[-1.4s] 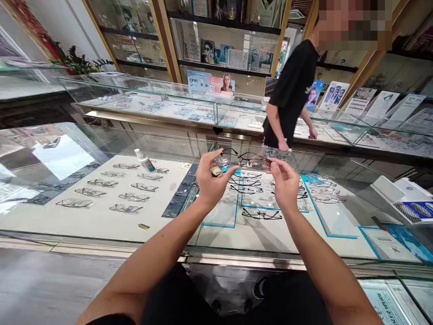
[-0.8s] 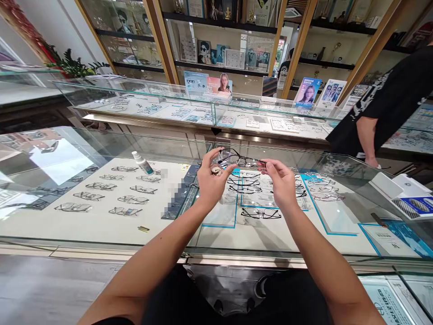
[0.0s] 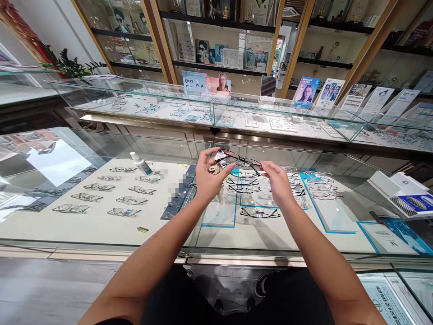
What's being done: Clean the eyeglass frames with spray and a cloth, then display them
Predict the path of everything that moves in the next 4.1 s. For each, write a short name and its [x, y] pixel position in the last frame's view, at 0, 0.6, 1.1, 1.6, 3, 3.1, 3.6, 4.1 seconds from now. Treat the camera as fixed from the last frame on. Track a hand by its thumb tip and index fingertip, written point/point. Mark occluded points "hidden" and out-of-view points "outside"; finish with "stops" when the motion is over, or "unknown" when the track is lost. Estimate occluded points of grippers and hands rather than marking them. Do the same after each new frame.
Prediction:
thin black-rimmed eyeglasses: [241, 162] [248, 173] [246, 169] [243, 166] hidden hidden [247, 150] [248, 169]
beige cleaning cloth: [214, 169] [225, 174] [231, 179] [223, 172] hidden hidden [241, 144] [230, 169]
left hand: [236, 164]/[220, 152] [246, 175]/[240, 155] [248, 175]/[247, 177] [238, 168]/[237, 172] [242, 163]/[243, 162] [242, 162]/[243, 162] [248, 149]/[246, 151] [250, 169]/[244, 173]
right hand: [262, 163]/[257, 165] [249, 174]/[248, 178] [247, 174]/[245, 174] [258, 164]/[257, 173] [271, 153]/[282, 172] [271, 153]/[282, 172] [268, 155]/[280, 171] [246, 172]/[250, 177]

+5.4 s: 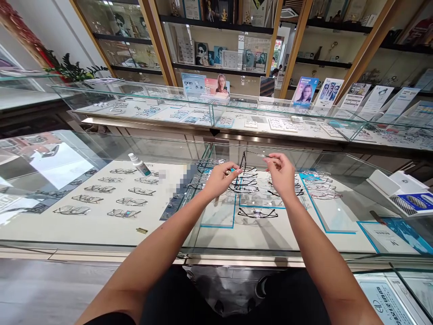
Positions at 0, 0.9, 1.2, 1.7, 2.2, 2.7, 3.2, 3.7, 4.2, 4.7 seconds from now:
thin black-rimmed eyeglasses: [242, 168] [249, 170] [245, 169] [245, 168] [246, 164] [256, 163] [259, 163] [260, 163] [264, 160] [250, 169]
beige cleaning cloth: [227, 172] [230, 175] [221, 169] [222, 170] [228, 174] [208, 210] [198, 231] stops
small white spray bottle: [140, 165] [140, 165] [140, 165] [140, 165] [140, 165] [140, 165] [140, 165] [141, 167] [210, 150] [220, 166]
left hand: [242, 169]/[240, 175] [248, 172]/[244, 177] [236, 162]/[235, 167] [238, 163]/[237, 168] [244, 170]/[243, 174] [232, 186]/[236, 178] [205, 197]/[202, 197] [153, 170]/[144, 165] [214, 138]/[215, 151] [210, 143]/[223, 174]
right hand: [267, 159]/[268, 158] [252, 170]/[257, 170] [260, 171]/[256, 172] [250, 173]/[248, 170] [238, 179]/[239, 167] [250, 167]/[247, 169] [256, 165]/[254, 170] [259, 165]/[256, 169] [261, 161]/[258, 167] [249, 169]/[247, 177]

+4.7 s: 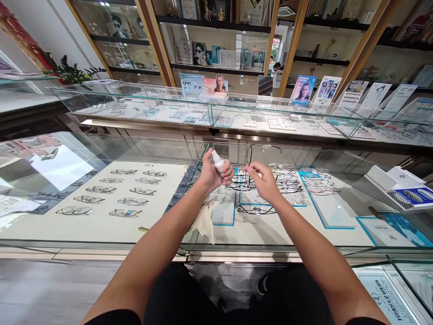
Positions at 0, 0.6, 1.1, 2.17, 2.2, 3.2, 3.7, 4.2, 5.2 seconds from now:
thin black-rimmed eyeglasses: [249, 166] [241, 169] [251, 162] [257, 159] [257, 159] [257, 158] [259, 157] stops
beige cleaning cloth: [204, 221] [204, 221] [204, 221] [204, 221] [204, 221] [204, 221] [197, 211] [235, 167] [246, 174]
small white spray bottle: [219, 163] [231, 171] [232, 171] [167, 157] [167, 157] [170, 160] stops
left hand: [208, 141]/[222, 171] [236, 159]/[232, 173] [243, 167]/[233, 179] [178, 160]/[171, 158] [178, 161]/[171, 158] [199, 180]/[195, 174] [197, 194]/[196, 193] [233, 148]/[230, 154] [247, 164]/[242, 169]
right hand: [247, 166]/[246, 174] [239, 174]/[238, 183] [251, 162]/[247, 169] [255, 159]/[251, 164] [255, 160]/[251, 164] [255, 159]/[251, 164] [255, 160]/[250, 166] [258, 156]/[253, 162] [257, 158]/[252, 163]

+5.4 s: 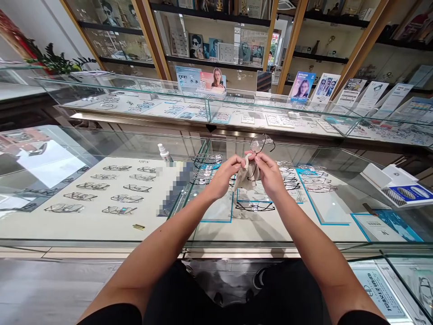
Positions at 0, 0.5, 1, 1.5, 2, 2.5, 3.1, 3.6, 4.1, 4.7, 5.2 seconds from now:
thin black-rimmed eyeglasses: [258, 153] [253, 156] [251, 157] [251, 158] [250, 158] [250, 157] [251, 156] [245, 163] stops
beige cleaning cloth: [246, 172] [243, 174] [248, 175] [249, 179] [243, 180] [246, 176] [246, 178] [234, 165] [235, 162] [235, 161] [238, 164]
left hand: [244, 163]/[243, 170] [251, 168]/[248, 174] [254, 174]/[253, 173] [251, 169]/[251, 175] [252, 167]/[250, 166] [252, 169]/[252, 171] [241, 157]/[245, 168] [240, 157]/[242, 159] [243, 159]/[241, 159] [245, 163]/[236, 159] [248, 170]/[239, 160]
right hand: [255, 156]/[250, 162] [249, 161]/[245, 165] [249, 161]/[250, 163] [250, 160]/[251, 163] [248, 162]/[250, 165] [251, 159]/[252, 162] [252, 158]/[252, 160] [246, 164]/[247, 168] [243, 167]/[246, 172] [244, 165]/[243, 173] [244, 170]/[244, 175]

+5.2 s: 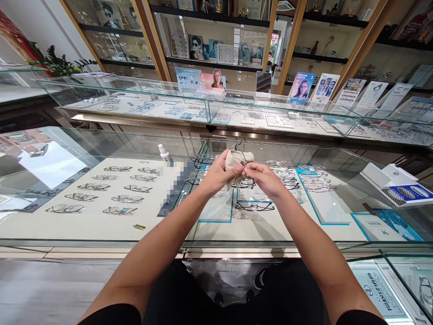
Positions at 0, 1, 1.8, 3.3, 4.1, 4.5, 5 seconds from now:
thin black-rimmed eyeglasses: [243, 166] [242, 166] [241, 168] [249, 156] [252, 161] [243, 169] [243, 170]
beige cleaning cloth: [237, 163] [234, 168] [233, 170] [244, 174] [234, 174] [232, 173] [231, 176]
left hand: [247, 170]/[239, 160] [245, 168]/[240, 162] [245, 166]/[239, 165] [256, 178]/[247, 173] [228, 149]/[236, 161] [232, 151]/[242, 160] [239, 155]/[239, 168]
right hand: [243, 170]/[244, 175] [243, 167]/[242, 175] [241, 170]/[241, 178] [251, 159]/[247, 165] [256, 157]/[253, 166] [242, 168]/[242, 176] [238, 173]/[240, 182]

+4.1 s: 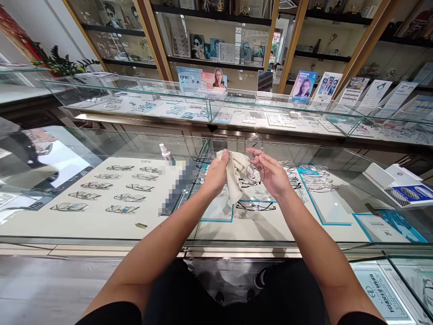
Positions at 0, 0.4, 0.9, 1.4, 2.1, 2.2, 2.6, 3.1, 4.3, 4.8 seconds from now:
thin black-rimmed eyeglasses: [254, 161] [244, 168] [245, 170] [243, 167] [252, 157] [252, 158] [245, 167] [249, 149] [256, 102] [260, 99]
beige cleaning cloth: [235, 173] [233, 172] [232, 175] [234, 171] [218, 163] [216, 160] [229, 166] [219, 154] [212, 114] [213, 116]
left hand: [230, 149]/[238, 161] [234, 151]/[244, 160] [240, 155]/[241, 168] [247, 163]/[244, 164] [216, 142]/[218, 166] [223, 148]/[222, 169] [247, 171]/[241, 149] [243, 156]/[228, 133] [248, 116]/[227, 94] [247, 116]/[230, 86]
right hand: [257, 157]/[255, 165] [243, 168]/[243, 176] [239, 172]/[241, 181] [242, 168]/[242, 176] [257, 157]/[257, 165] [256, 158]/[256, 166] [255, 165]/[256, 173] [268, 150]/[270, 138] [272, 120]/[287, 106] [277, 118]/[292, 102]

